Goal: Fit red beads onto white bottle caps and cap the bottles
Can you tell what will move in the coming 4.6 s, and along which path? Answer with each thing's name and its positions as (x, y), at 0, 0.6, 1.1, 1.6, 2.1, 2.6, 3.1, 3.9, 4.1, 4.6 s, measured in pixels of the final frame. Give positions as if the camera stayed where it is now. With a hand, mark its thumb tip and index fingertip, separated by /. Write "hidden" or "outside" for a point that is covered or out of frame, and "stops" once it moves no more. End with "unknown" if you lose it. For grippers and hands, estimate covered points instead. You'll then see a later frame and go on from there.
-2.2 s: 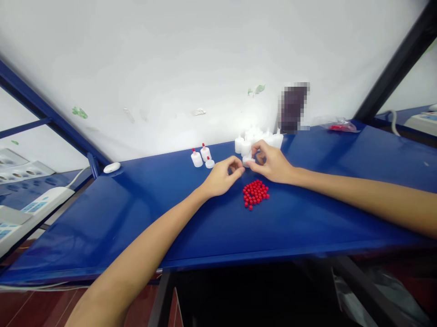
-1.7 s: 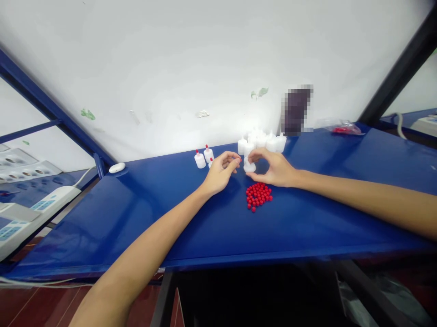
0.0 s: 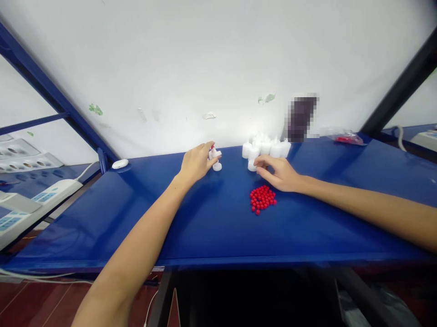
small red bead: (214, 147) hidden hidden hidden hidden hidden (226, 149) hidden hidden hidden
left hand: (217, 156)/(214, 146) (221, 167)/(211, 152) (219, 166)/(215, 159) (216, 166)/(212, 166) (217, 166)/(215, 160) (211, 167)/(210, 168) (222, 158)/(223, 146) (221, 166)/(223, 156) (219, 166)/(224, 154) (218, 166)/(220, 158)
right hand: (257, 169)/(255, 168) (259, 167)/(254, 166) (258, 168)/(255, 167) (259, 167)/(255, 165) (258, 166)/(255, 159) (258, 167)/(255, 162) (258, 169)/(253, 164) (257, 168)/(252, 160) stops

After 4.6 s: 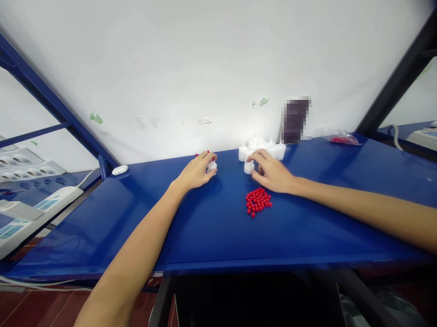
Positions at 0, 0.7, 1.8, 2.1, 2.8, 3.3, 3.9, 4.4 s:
white nozzle cap: (212, 166) (209, 162) hidden hidden hidden hidden (203, 186) (197, 189)
small red bead: hidden (209, 156) hidden hidden hidden hidden (198, 180) hidden
left hand: (215, 170)/(217, 162) (207, 161)/(209, 153) (224, 159)/(227, 157) (222, 160)/(227, 155) unknown

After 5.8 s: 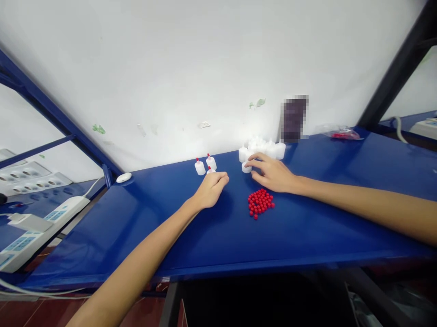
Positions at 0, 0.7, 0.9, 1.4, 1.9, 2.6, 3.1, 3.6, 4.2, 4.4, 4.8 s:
white nozzle cap: (246, 166) (249, 168) hidden hidden hidden hidden (267, 165) (268, 174) (266, 176) (269, 179) (273, 172)
small red bead: hidden hidden hidden hidden hidden (255, 183) (254, 177) (253, 171) hidden hidden hidden
left hand: (230, 176)/(220, 185) (243, 183)/(232, 188) (243, 183)/(232, 189) (246, 187)/(235, 195) (249, 182)/(241, 194) (247, 185)/(254, 177) (253, 178)/(254, 177) (253, 170)/(253, 172) (258, 172)/(254, 177) (260, 175)/(258, 179) (252, 170)/(259, 178)
right hand: (254, 172)/(246, 168) (256, 172)/(248, 169) (256, 172)/(254, 174) (261, 181)/(267, 181) (263, 188)/(262, 190) (255, 169)/(258, 176) (263, 169)/(256, 166) (257, 178)/(251, 166) (257, 177)/(249, 171) (257, 181)/(250, 174) (256, 173)/(252, 168)

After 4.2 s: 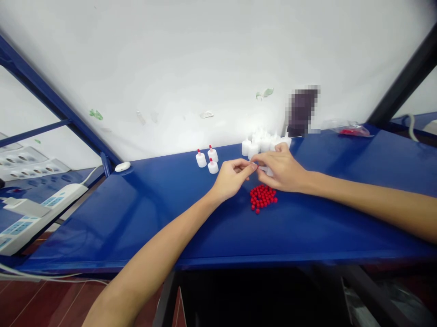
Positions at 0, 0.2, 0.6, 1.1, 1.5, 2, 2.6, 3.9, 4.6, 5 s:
white nozzle cap: (268, 171) (272, 174) (276, 167) (281, 160) (284, 159) (275, 161) (263, 164) (212, 160) stops
small red bead: hidden hidden hidden (270, 156) (271, 157) (267, 157) (261, 156) (209, 155) stops
left hand: (261, 166)/(256, 171) (264, 168)/(260, 173) (255, 163)/(262, 172) (250, 166)/(258, 175) (249, 167)/(256, 176) (250, 168)/(257, 176) (252, 167)/(257, 168) (212, 157)/(214, 150) (252, 185)/(262, 183) (248, 186)/(269, 185)
right hand: (259, 171)/(251, 165) (259, 175)/(252, 167) (259, 167)/(254, 161) (263, 161)/(267, 164) (273, 159)/(264, 162) (265, 156)/(273, 166) (258, 165)/(259, 162) (262, 163)/(255, 149) (254, 172)/(251, 164) (255, 167)/(253, 162)

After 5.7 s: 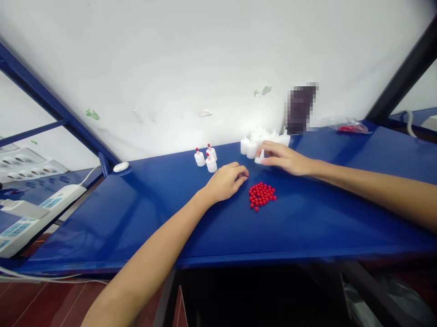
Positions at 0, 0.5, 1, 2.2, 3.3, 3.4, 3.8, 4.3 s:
white nozzle cap: (260, 159) (257, 172) (254, 171) (252, 165) (260, 170) (261, 169) (259, 165) (265, 169)
small red bead: hidden hidden hidden (246, 160) (252, 163) (252, 160) (251, 158) (260, 159)
left hand: (245, 178)/(249, 179) (250, 161)/(249, 165) (253, 164)/(249, 167) (247, 163)/(247, 160) (254, 164)/(253, 162) (253, 164)/(250, 162) (248, 166)/(253, 158) (200, 144)/(204, 142)
right hand: (259, 161)/(259, 161) (251, 178)/(265, 175) (250, 180)/(258, 174) (252, 172)/(249, 165) (251, 178)/(250, 161) (252, 177)/(246, 160) (252, 170)/(243, 157) (253, 174)/(260, 163)

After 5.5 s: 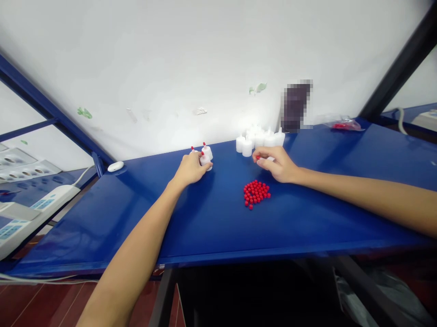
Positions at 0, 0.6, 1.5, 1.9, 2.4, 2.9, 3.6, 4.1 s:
white nozzle cap: (269, 160) (267, 162) (243, 165) (221, 165) hidden hidden (222, 164) (221, 163)
small red bead: (257, 158) (258, 159) (237, 165) (231, 162) (224, 160) (217, 157) stops
left hand: (211, 164)/(205, 165) (211, 164)/(205, 159) (236, 167)/(235, 167) (217, 164)/(215, 164) (218, 166)/(217, 167) (229, 174)/(230, 172) (217, 163)/(225, 163) (239, 179)/(251, 178)
right hand: (259, 162)/(259, 165) (254, 164)/(263, 167) (241, 172)/(242, 164) (252, 159)/(249, 156) (248, 163)/(241, 142) (251, 165)/(238, 159) (248, 167)/(243, 169) (250, 166)/(244, 166)

